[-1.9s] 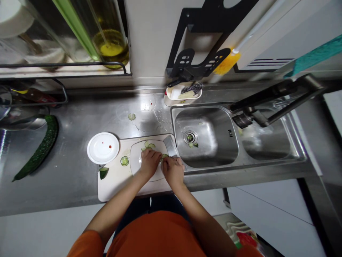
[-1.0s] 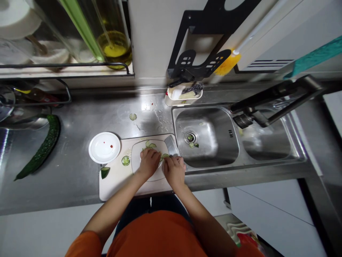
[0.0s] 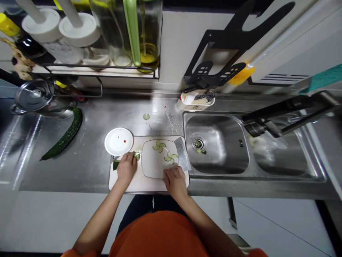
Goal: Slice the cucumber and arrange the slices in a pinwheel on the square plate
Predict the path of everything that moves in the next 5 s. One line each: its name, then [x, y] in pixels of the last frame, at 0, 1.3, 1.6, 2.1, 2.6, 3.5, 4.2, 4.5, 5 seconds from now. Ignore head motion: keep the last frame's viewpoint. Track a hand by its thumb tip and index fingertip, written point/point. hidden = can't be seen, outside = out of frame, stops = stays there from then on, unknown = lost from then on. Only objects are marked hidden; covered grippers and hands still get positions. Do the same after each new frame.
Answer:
thin cucumber slice: hidden [154, 169] [156, 168] [160, 164] [160, 167] [159, 166] [159, 167] [160, 167] [161, 174]
left hand: [134, 157]/[134, 152] [152, 164]/[153, 165] [155, 160]/[155, 165] [158, 163]/[158, 159] [158, 165]/[160, 163] [156, 168]/[158, 166] [156, 168]/[157, 165] [147, 163]/[148, 160] [134, 158]/[135, 153]
right hand: [167, 174]/[164, 173] [158, 164]/[156, 165] [159, 166]/[157, 168] [162, 168]/[160, 169] [164, 171]/[162, 171] [161, 173]/[160, 171] [161, 174]/[158, 169] [161, 175]/[159, 170] [163, 175]/[161, 172]

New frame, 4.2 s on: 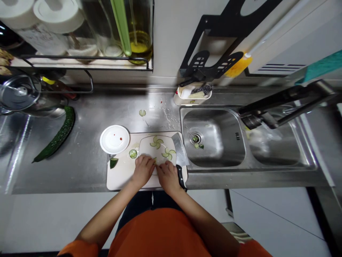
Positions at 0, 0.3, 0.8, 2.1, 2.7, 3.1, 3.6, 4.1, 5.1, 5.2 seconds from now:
thin cucumber slice: hidden hidden hidden [131, 154] [151, 160] [153, 162] [156, 164] [154, 162] [155, 166] [155, 166]
left hand: [154, 165]/[155, 162] [144, 160]/[146, 156] [132, 156]/[132, 150] [129, 154]/[129, 153] [148, 162]/[147, 160] [152, 159]/[153, 161] [156, 163]/[157, 160] [152, 163]/[151, 159] [151, 168]/[153, 167] [151, 168]/[154, 167]
right hand: [159, 170]/[156, 166] [159, 171]/[157, 166] [161, 171]/[159, 168] [162, 171]/[160, 169] [157, 163]/[154, 157] [157, 162]/[156, 164] [157, 165]/[156, 166] [159, 162]/[158, 164] stops

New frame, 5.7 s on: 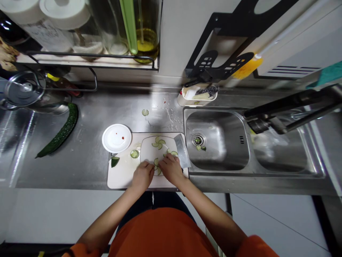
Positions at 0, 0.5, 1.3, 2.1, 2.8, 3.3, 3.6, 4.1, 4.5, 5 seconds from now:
thin cucumber slice: hidden hidden hidden [133, 157] [135, 160] [141, 167] [141, 170] [144, 161] [145, 156] [144, 155]
left hand: [153, 168]/[155, 168] [152, 169]/[155, 168] [134, 160]/[135, 156] [134, 158]/[133, 154] [138, 159]/[136, 157] [142, 159]/[143, 164] [144, 161]/[146, 160] [145, 158]/[144, 157] [142, 157]/[143, 156] [141, 157]/[142, 155]
right hand: [161, 165]/[161, 167] [164, 168]/[160, 165] [168, 171]/[162, 165] [168, 172]/[162, 166] [159, 166]/[155, 163] [147, 162]/[148, 163] [146, 166]/[146, 168] [152, 158]/[152, 161] [152, 152]/[153, 155] [151, 152]/[151, 152]

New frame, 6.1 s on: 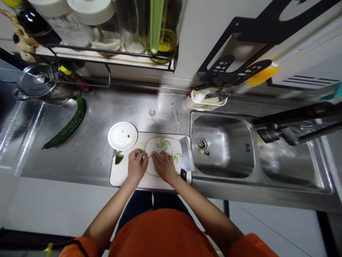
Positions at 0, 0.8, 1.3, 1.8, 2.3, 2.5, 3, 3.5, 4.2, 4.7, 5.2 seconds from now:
thin cucumber slice: hidden [140, 153] [139, 152] [139, 154] [147, 160] [148, 161] [149, 161] [152, 158] [152, 155] stops
left hand: [145, 157]/[146, 154] [141, 155]/[142, 151] [138, 155]/[138, 151] [137, 154]/[136, 154] [147, 160]/[145, 157] [148, 158]/[147, 159] [150, 157]/[149, 155] [151, 154]/[150, 153] [150, 151]/[152, 150] stops
right hand: [156, 163]/[152, 154] [158, 163]/[155, 155] [159, 167]/[157, 162] [159, 167]/[156, 163] [151, 160]/[149, 159] [151, 159]/[151, 161] [153, 161]/[152, 162] [155, 160]/[155, 159] [155, 158]/[153, 157] stops

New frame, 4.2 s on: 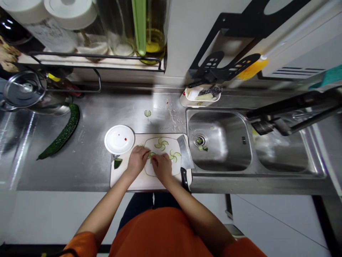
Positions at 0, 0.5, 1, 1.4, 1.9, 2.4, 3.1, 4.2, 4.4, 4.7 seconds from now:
left hand: [148, 153]/[151, 151] [149, 152]/[151, 149] [148, 152]/[151, 150] [148, 152]/[151, 152] [147, 152]/[149, 150] [124, 141]/[125, 141] [126, 145]/[126, 145] [148, 158]/[150, 158] stops

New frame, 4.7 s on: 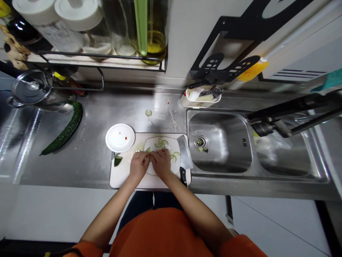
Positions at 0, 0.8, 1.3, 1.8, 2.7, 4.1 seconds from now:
small red garnish piece: [126, 138] [126, 138] [126, 138] [126, 138] [159, 144] [162, 144]
left hand: [148, 156]/[150, 154] [144, 156]/[146, 153] [125, 141]/[124, 140] [125, 140]/[125, 140] [157, 146]/[159, 145] [159, 146]/[161, 144]
right hand: [152, 155]/[151, 155] [155, 156]/[154, 156] [156, 159]/[153, 159] [152, 165]/[150, 164] [170, 153]/[167, 152] [165, 148]/[163, 145]

